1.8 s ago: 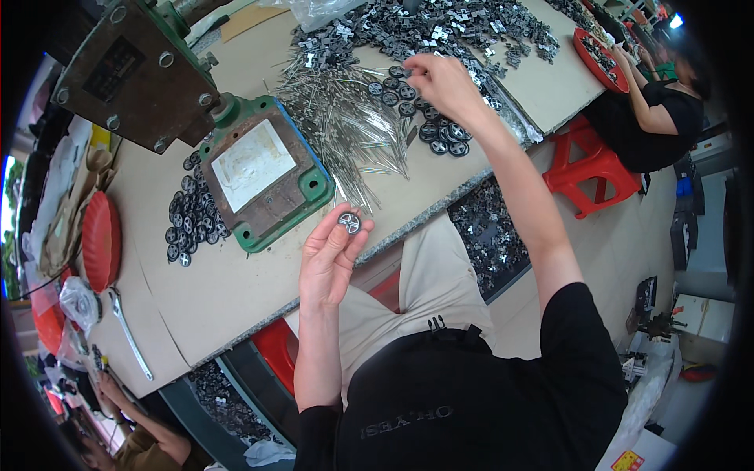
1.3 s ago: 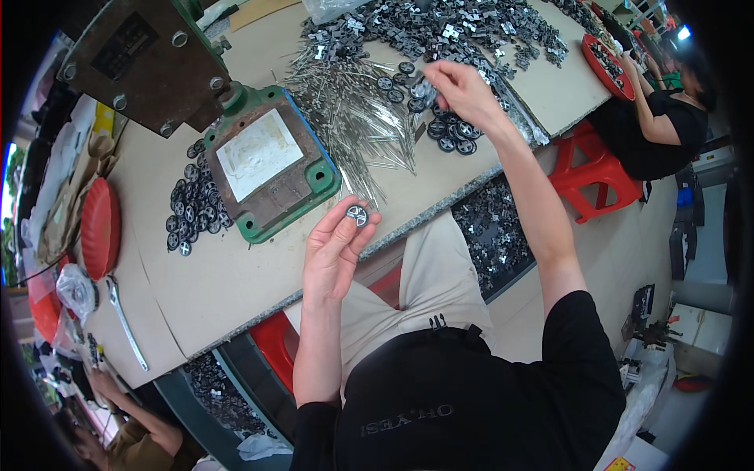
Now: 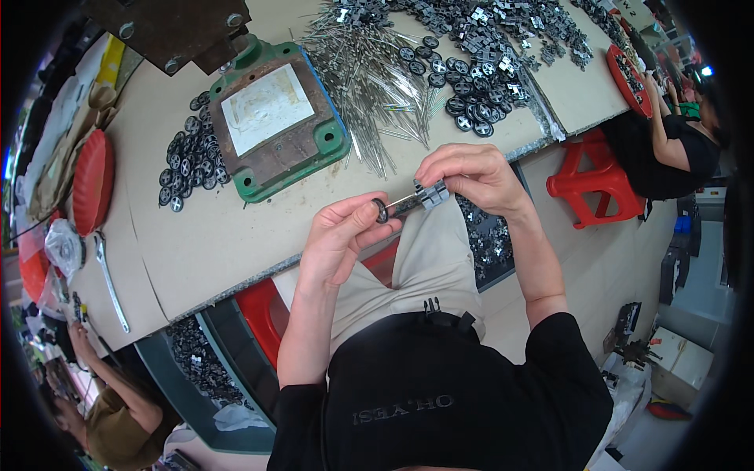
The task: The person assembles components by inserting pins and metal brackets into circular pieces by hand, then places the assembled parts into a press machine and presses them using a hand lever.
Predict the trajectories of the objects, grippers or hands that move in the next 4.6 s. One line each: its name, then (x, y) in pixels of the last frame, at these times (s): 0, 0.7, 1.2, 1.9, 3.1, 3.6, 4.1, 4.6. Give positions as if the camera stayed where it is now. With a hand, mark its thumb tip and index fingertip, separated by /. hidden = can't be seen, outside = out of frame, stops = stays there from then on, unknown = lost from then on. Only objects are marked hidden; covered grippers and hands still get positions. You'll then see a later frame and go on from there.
thin metal axle pin: (399, 200) (394, 186) (392, 193) hidden (401, 180) (404, 177) (406, 188) hidden
grey metal bracket: (431, 194) (416, 164) (414, 163) (389, 191) (389, 181) (390, 184) (392, 194) (364, 185)
black and silver toy wheel: hidden hidden hidden hidden (412, 161) (412, 162) (415, 181) (387, 181)
left hand: (367, 206)/(380, 193) (374, 203)/(372, 182) (374, 212)/(364, 188) (377, 205)/(380, 183) (381, 198)/(390, 180) (383, 200)/(390, 182) (382, 207)/(393, 194) (371, 204)/(365, 179)
right hand: (443, 185)/(429, 181) (429, 177)/(409, 145) (426, 176)/(414, 135) (403, 205)/(394, 180) (424, 165)/(417, 151) (423, 172)/(420, 153) (423, 192)/(410, 172) (391, 195)/(386, 176)

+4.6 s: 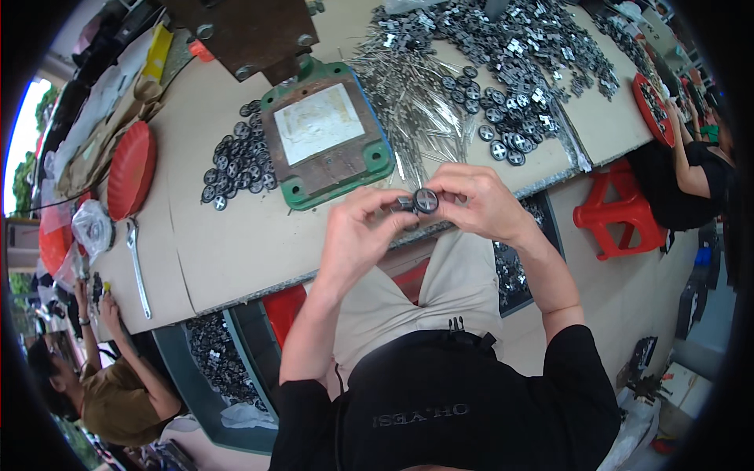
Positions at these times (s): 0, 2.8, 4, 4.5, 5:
grey metal bracket: (404, 204) (279, 149) hidden hidden hidden
black and silver toy wheel: (425, 201) (265, 145) hidden hidden hidden
black and silver toy wheel: hidden hidden (262, 184) (300, 215) (383, 236)
left hand: (409, 221)/(405, 198) (286, 158)/(287, 142) (271, 189)/(261, 171) (302, 224)/(296, 200) (368, 242)/(378, 211)

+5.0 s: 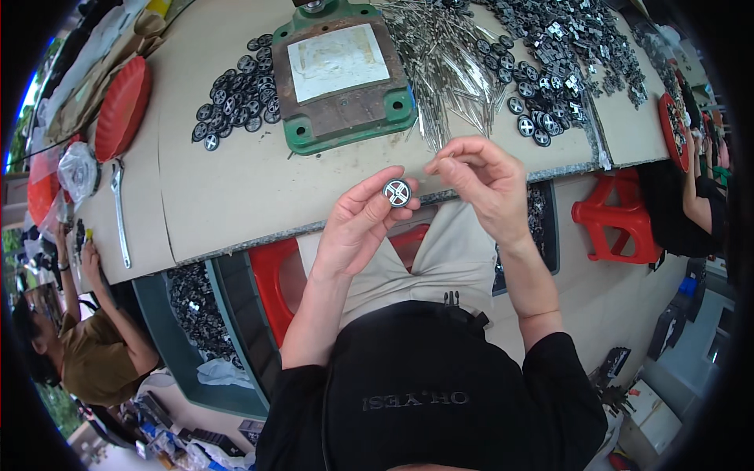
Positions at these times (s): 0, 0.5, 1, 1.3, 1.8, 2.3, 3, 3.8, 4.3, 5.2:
black and silver toy wheel: (397, 193) (408, 195) (407, 185) (407, 182) (413, 181) (419, 181) stops
thin metal axle pin: (422, 174) (416, 188) (420, 175) (419, 174) (426, 173) (434, 172) (432, 175) (436, 175) (440, 174) hidden
grey metal bracket: hidden hidden hidden hidden hidden (513, 20) (460, 142) (457, 148) (463, 150) (435, 173)
left hand: (381, 198)/(395, 165) (395, 201)/(410, 171) (396, 186)/(409, 163) (397, 185)/(407, 161) unknown
right hand: (444, 165)/(436, 150) (431, 185)/(428, 177) (495, 92)/(489, 79) (517, 42)/(503, 25) (511, 22)/(508, 19) (498, 25)/(501, 7) (474, 148)/(467, 128) (465, 159)/(465, 130) (467, 165)/(468, 132) (442, 184)/(441, 157)

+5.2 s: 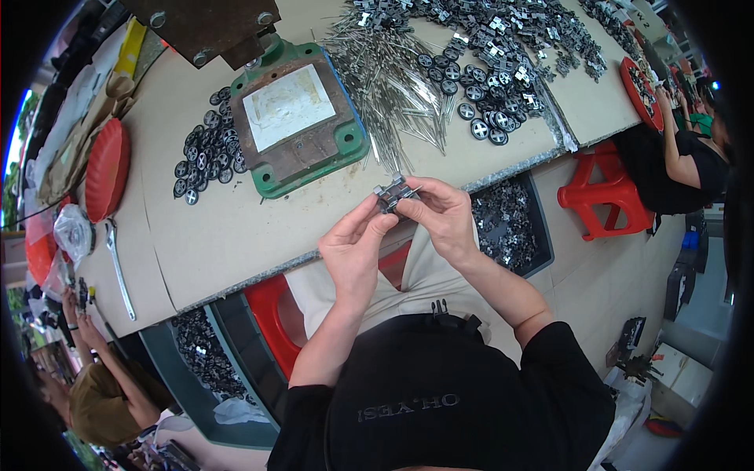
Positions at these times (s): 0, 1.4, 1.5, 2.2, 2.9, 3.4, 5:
black and silver toy wheel: (384, 207) hidden hidden hidden hidden hidden (273, 109)
grey metal bracket: (395, 194) (387, 194) (386, 194) (379, 196) (382, 200) (387, 199) (263, 103)
black and silver toy wheel: hidden (408, 180) (406, 181) (406, 181) (409, 189) (413, 190) (265, 92)
left hand: (387, 218)/(375, 193) (378, 213)/(375, 188) (380, 215)/(374, 188) (376, 215)/(364, 189) (377, 220)/(371, 193) (378, 215)/(376, 191) (264, 112)/(254, 102)
right hand: (402, 203)/(398, 178) (420, 181)/(412, 173) (419, 182)/(411, 174) (419, 191)/(417, 170) (410, 201)/(401, 186) (407, 200)/(401, 192) unknown

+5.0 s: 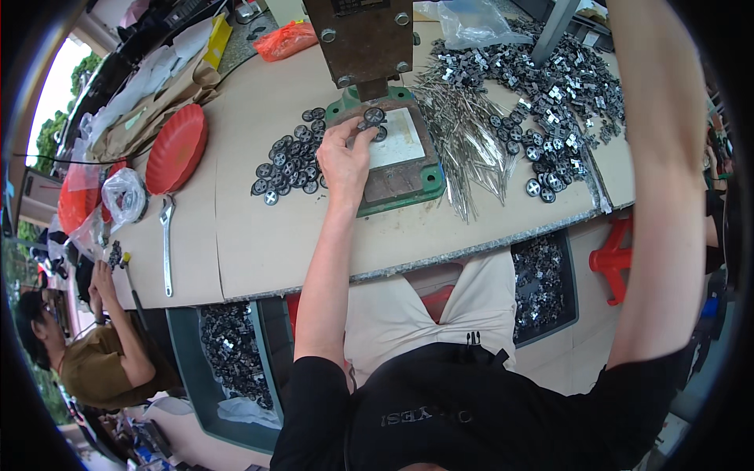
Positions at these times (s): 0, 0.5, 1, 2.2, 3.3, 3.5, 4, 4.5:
grey metal bracket: (370, 125) (382, 119) (216, 313) hidden hidden hidden hidden hidden
black and silver toy wheel: hidden hidden hidden (343, 205) (434, 234) stops
left hand: (371, 133)/(361, 121) (384, 128)/(374, 117) (224, 319)/(213, 309) (336, 205)/(342, 190) (429, 235)/(431, 218) (428, 234)/(431, 216) (434, 236)/(440, 214) (429, 236)/(434, 213)

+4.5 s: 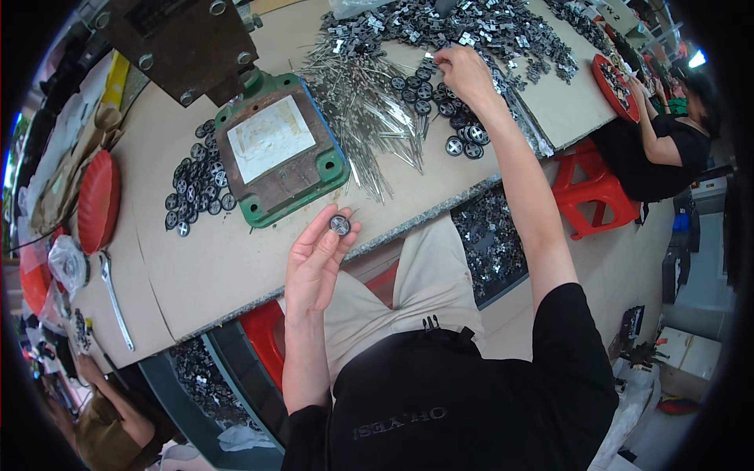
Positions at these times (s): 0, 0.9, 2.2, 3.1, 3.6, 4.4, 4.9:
black and silver toy wheel: (339, 225) (354, 222) (365, 228) (367, 232) (365, 227) (371, 270) (398, 301)
thin metal axle pin: (350, 214) (367, 207) (375, 207) (379, 214) (376, 208) (383, 254) hidden
grey metal bracket: (431, 61) (408, 144) (382, 180) (386, 187) (382, 186) (390, 231) (400, 289)
left hand: (332, 233)/(333, 206) (344, 226)/(347, 202) (357, 231)/(358, 211) (360, 236)/(353, 214) (362, 232)/(359, 211) (373, 277)/(360, 255) (395, 303)/(388, 275)
right hand: (446, 66)/(440, 58) (412, 124)/(397, 124) (392, 170)/(391, 156) (393, 185)/(394, 171) (398, 176)/(390, 167) (404, 234)/(395, 224) (416, 293)/(406, 279)

